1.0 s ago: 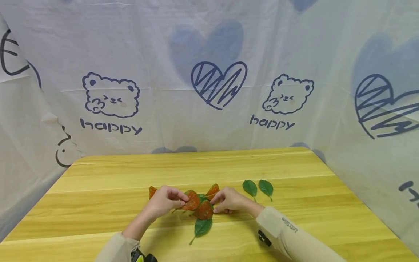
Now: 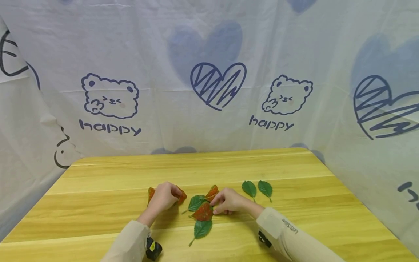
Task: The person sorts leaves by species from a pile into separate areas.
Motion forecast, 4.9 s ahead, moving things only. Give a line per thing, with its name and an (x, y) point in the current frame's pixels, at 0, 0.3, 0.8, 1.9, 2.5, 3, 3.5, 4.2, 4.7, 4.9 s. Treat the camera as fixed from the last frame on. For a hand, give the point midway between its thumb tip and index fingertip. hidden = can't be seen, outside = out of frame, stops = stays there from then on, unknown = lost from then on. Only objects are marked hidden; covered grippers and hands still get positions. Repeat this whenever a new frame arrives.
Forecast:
green leaf with long stem: (203, 229) (203, 229) (203, 229) (203, 229) (203, 229) (201, 229) (202, 230) (223, 220) (244, 212) (252, 208)
left hand: (179, 194) (177, 195) (186, 192) (202, 208) stops
right hand: (210, 206) (210, 206) (211, 206) (212, 205) (209, 217) (204, 221) (205, 221) (222, 215) (240, 205) (247, 201)

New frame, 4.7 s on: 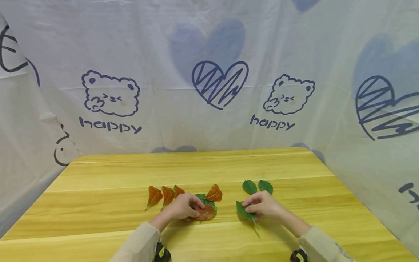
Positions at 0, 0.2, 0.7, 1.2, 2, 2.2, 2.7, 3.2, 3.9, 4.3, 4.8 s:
green leaf with long stem: (245, 212) (253, 208) (268, 195) (276, 186) (278, 187) stops
right hand: (241, 204) (248, 200) (261, 189) (271, 182) (275, 184) (275, 185) (274, 185) (269, 178) (247, 177) (236, 180) (217, 186)

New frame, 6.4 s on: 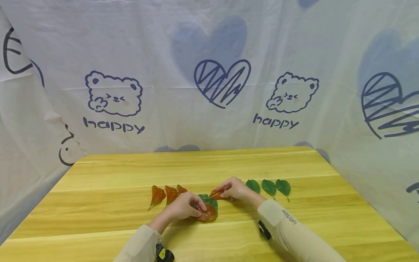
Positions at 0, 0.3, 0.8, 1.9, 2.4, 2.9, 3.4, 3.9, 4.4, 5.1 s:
broad orange-red leaf: (207, 213) (203, 211) (184, 213) (149, 222) (147, 223) (147, 223) stops
green veined leaf: (204, 198) (204, 198) (204, 198) (204, 198) (204, 198) (204, 198) (204, 198) (204, 198) (204, 198) (199, 207)
left hand: (203, 208) (199, 207) (181, 209) (149, 216) (148, 219) (144, 213) (155, 198) (179, 197) (195, 202) (202, 202)

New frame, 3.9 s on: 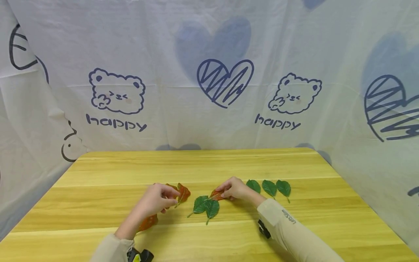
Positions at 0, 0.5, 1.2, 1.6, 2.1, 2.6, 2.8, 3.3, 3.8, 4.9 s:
left hand: (180, 195) (196, 200) (202, 201) (201, 203) stops
right hand: (217, 190) (216, 190) (217, 190) (216, 189) (217, 191) (213, 201) (212, 204) (211, 208) (210, 207) (220, 204)

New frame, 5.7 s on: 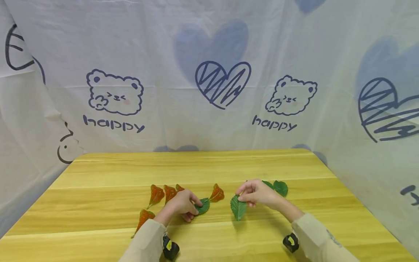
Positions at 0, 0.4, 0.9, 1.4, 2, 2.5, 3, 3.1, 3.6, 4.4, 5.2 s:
dark green oval leaf: (238, 207) (252, 207) (264, 212) (263, 217) (263, 218) (261, 213) stops
left hand: (200, 206) (200, 206) (200, 206) (200, 206) (200, 207) (200, 206) (200, 206) (200, 206) (200, 202) (200, 193) (212, 184)
right hand: (234, 194) (246, 194) (258, 198) (258, 205) (257, 209) (255, 196) (240, 191) (238, 191) (226, 195) (208, 203) (208, 209)

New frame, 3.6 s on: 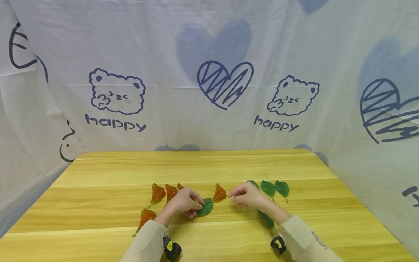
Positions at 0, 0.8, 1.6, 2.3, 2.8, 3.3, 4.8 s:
orange leaf with yellowish edge: (219, 193) (219, 193) (219, 191) (216, 188) (204, 193) (188, 199) (168, 218)
left hand: (202, 202) (202, 193) (214, 184) (213, 184) (202, 185) (188, 189) (168, 209)
right hand: (227, 195) (210, 203) (210, 209) stops

